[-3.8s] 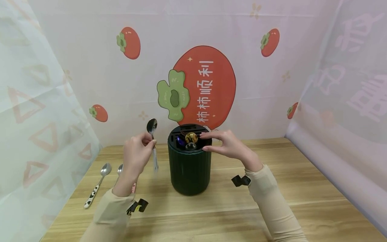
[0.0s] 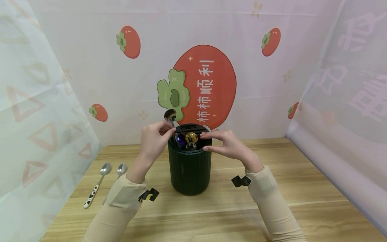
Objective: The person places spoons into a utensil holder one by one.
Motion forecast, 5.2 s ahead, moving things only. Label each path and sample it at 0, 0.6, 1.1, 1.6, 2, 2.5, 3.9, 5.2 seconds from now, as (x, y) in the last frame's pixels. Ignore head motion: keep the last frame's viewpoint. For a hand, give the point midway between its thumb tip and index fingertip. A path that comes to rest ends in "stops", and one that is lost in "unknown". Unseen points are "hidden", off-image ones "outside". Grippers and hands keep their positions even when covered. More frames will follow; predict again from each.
left hand: (174, 129) (173, 132) (160, 137) (152, 146) (147, 153) (143, 163) (135, 181) (138, 181)

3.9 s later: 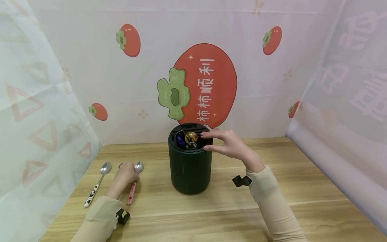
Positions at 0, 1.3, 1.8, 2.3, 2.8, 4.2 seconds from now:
pink-handled spoon: (134, 184) (138, 183) (137, 182) (137, 179) (141, 174) (151, 154)
left hand: (135, 180) (138, 180) (136, 179) (138, 175) (142, 170) (151, 152)

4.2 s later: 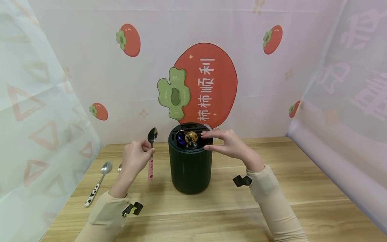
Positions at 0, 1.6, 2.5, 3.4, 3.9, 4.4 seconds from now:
pink-handled spoon: (151, 154) (157, 132) (161, 121) (169, 118) (172, 121) (175, 124)
left hand: (152, 152) (158, 129) (161, 117) (168, 114) (171, 117) (174, 121)

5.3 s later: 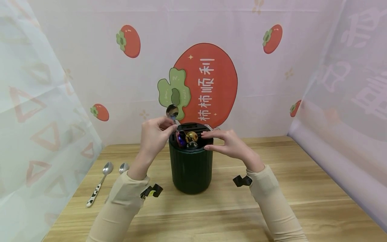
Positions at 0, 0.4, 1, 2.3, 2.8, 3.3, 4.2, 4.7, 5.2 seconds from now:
plain steel spoon: (122, 171) (122, 171) (122, 171) (122, 171) (122, 171) (122, 171) (122, 171) (122, 171) (114, 180)
left hand: (176, 126) (177, 128) (176, 131) (151, 141) (142, 153) (133, 161) (119, 173) (114, 179) (113, 180)

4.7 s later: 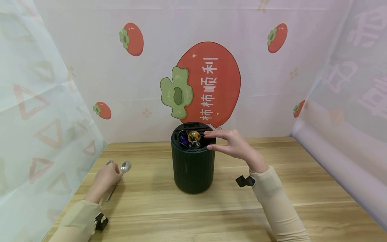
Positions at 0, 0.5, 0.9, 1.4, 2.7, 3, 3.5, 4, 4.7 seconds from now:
plain steel spoon: (117, 182) (118, 181) (118, 182) (118, 182) (118, 183) (120, 183) (120, 182) (122, 178) (128, 170)
left hand: (115, 177) (115, 179) (114, 179) (115, 180) (116, 182) (117, 183) (117, 184) (119, 180) (126, 173)

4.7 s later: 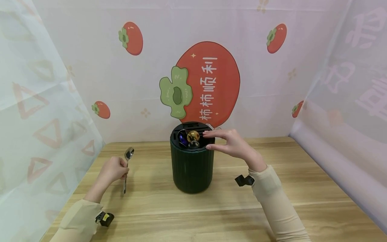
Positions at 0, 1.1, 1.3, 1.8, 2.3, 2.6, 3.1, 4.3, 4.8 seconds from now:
plain steel spoon: (127, 170) (138, 161) (140, 160) (143, 155) (150, 151) (152, 148) (157, 142) (167, 128) (169, 121)
left hand: (125, 173) (137, 162) (139, 161) (143, 157) (148, 152) (152, 150) (157, 143) (167, 128) (170, 122)

